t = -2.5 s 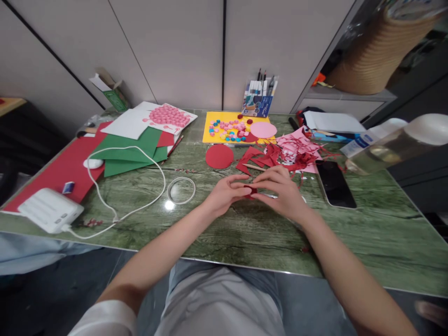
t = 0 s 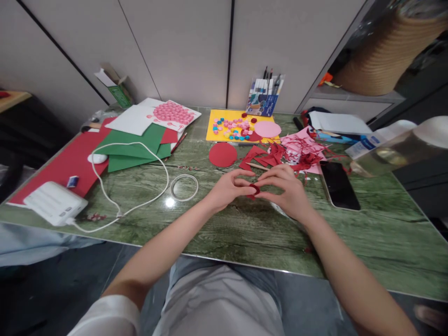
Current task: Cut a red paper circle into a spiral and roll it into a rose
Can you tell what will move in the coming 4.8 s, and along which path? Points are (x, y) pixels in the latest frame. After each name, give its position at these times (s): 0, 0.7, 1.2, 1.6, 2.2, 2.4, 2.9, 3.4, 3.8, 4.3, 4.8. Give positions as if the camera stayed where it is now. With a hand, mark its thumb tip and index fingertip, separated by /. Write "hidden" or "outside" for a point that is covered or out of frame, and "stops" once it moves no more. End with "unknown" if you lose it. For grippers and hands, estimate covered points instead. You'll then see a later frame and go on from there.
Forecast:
rolled red paper rose: (254, 190) (251, 200) (259, 191) (254, 191) (253, 190) (254, 188) (255, 189) (256, 188) (256, 186) (258, 185) (261, 185)
left hand: (258, 191)/(255, 176) (253, 203)/(257, 184) (259, 192)/(257, 176) (257, 192)/(253, 176) (254, 191)/(253, 177) (254, 190)/(252, 176) (254, 191)/(252, 178) (257, 191)/(253, 177) (258, 190)/(252, 177) (258, 188)/(251, 176) (262, 189)/(255, 179)
right hand: (256, 194)/(256, 186) (250, 205)/(250, 197) (256, 192)/(256, 188) (257, 195)/(253, 188) (252, 193)/(250, 187) (253, 191)/(252, 184) (255, 192)/(251, 185) (257, 190)/(253, 184) (257, 188)/(255, 184) (257, 190)/(257, 184) (266, 185)/(265, 178)

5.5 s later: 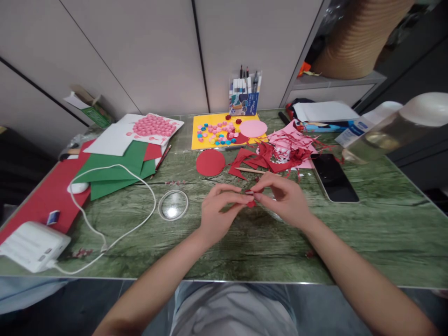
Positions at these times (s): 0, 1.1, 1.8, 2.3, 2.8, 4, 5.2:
rolled red paper rose: (251, 201) (250, 199) (253, 205) (249, 199) (248, 204) (243, 192) (247, 195)
left hand: (247, 203)/(252, 201) (251, 204)/(242, 195) (254, 208)/(249, 200) (250, 204)/(243, 194) (245, 208)/(241, 195) (240, 197)/(239, 190) (247, 203)/(236, 189)
right hand: (256, 195)/(253, 193) (255, 195)/(253, 193) (253, 193)/(254, 194) (256, 196)/(249, 196) (252, 198)/(254, 203) (253, 202)/(247, 190) (252, 197)/(252, 194)

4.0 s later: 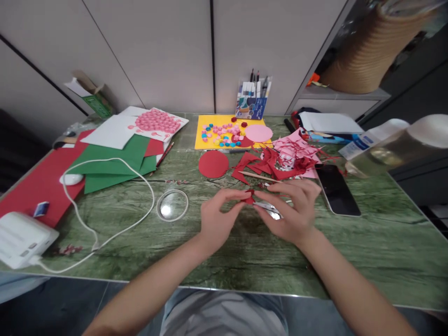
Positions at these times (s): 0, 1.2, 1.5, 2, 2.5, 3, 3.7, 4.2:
rolled red paper rose: (250, 198) (254, 201) (252, 201) (255, 206) (259, 211) (253, 206) (257, 203) (258, 202)
left hand: (246, 203)/(246, 196) (254, 210)/(243, 195) (253, 208)/(242, 192) (247, 210)/(256, 199) (253, 220)/(262, 209) (245, 208)/(257, 195) (252, 212)/(249, 195) (248, 206)/(240, 191)
right hand: (259, 209)/(256, 197) (258, 204)/(260, 202) (257, 203)/(258, 200) (259, 208)/(262, 205) (263, 212)/(265, 210) (257, 208)/(257, 205) (261, 208)/(264, 205) (261, 207)/(263, 204)

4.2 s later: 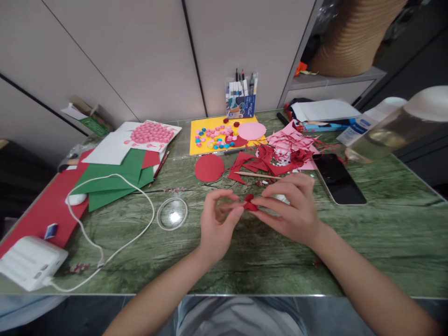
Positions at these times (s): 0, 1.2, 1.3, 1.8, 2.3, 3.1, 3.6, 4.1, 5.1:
rolled red paper rose: (250, 203) (244, 207) (244, 207) (244, 205) (246, 206) (247, 210) (247, 216) (249, 216) (247, 206)
left hand: (241, 208)/(231, 194) (239, 203)/(233, 199) (240, 203)/(233, 198) (241, 203)/(234, 198) (240, 205)/(234, 200) (239, 208)/(238, 201) (241, 215)/(237, 207) (240, 216)/(238, 208) (243, 216)/(241, 200)

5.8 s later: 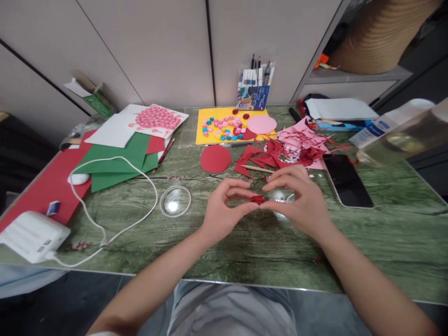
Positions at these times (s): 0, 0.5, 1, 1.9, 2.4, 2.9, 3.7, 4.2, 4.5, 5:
rolled red paper rose: (257, 200) (261, 202) (255, 196) (254, 198) (253, 197) (252, 193) (252, 191) stops
left hand: (260, 207)/(248, 188) (261, 209)/(251, 190) (257, 203)/(249, 186) (255, 205)/(249, 190) (255, 206)/(247, 191) (250, 193)/(242, 182) (252, 195)/(244, 182) (249, 191)/(243, 184) (251, 192)/(247, 188) (251, 195)/(244, 184)
right hand: (258, 202)/(264, 192) (259, 211)/(261, 199) (257, 196)/(255, 194) (264, 197)/(260, 197) (262, 197)/(260, 198) (256, 189)/(256, 188) (253, 192)/(251, 188) (251, 188)/(250, 186) stops

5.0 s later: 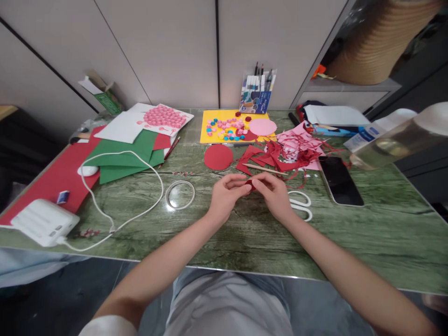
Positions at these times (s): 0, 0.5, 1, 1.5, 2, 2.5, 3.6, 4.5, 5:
rolled red paper rose: (251, 184) (250, 183) (249, 181) (246, 182) (246, 181) (247, 180) (248, 186) (243, 179) (248, 181)
thin wooden stick: (264, 169) (264, 169) (264, 169) (264, 169) (264, 169) (264, 169) (264, 169) (263, 162) (289, 157)
left hand: (253, 188)/(246, 178) (251, 185)/(246, 176) (250, 185)/(243, 176) (249, 183)/(246, 178) (248, 183)/(244, 178) (248, 182)/(244, 177) (250, 186)/(245, 176) (243, 178)/(243, 167) (253, 185)/(245, 174)
right hand: (253, 181)/(251, 184) (253, 180)/(247, 179) (249, 183)/(244, 177) (260, 172)/(254, 169) (249, 182)/(244, 177) (249, 179)/(243, 176) (255, 174)/(247, 174) (272, 167)/(273, 169) (271, 170)/(272, 172)

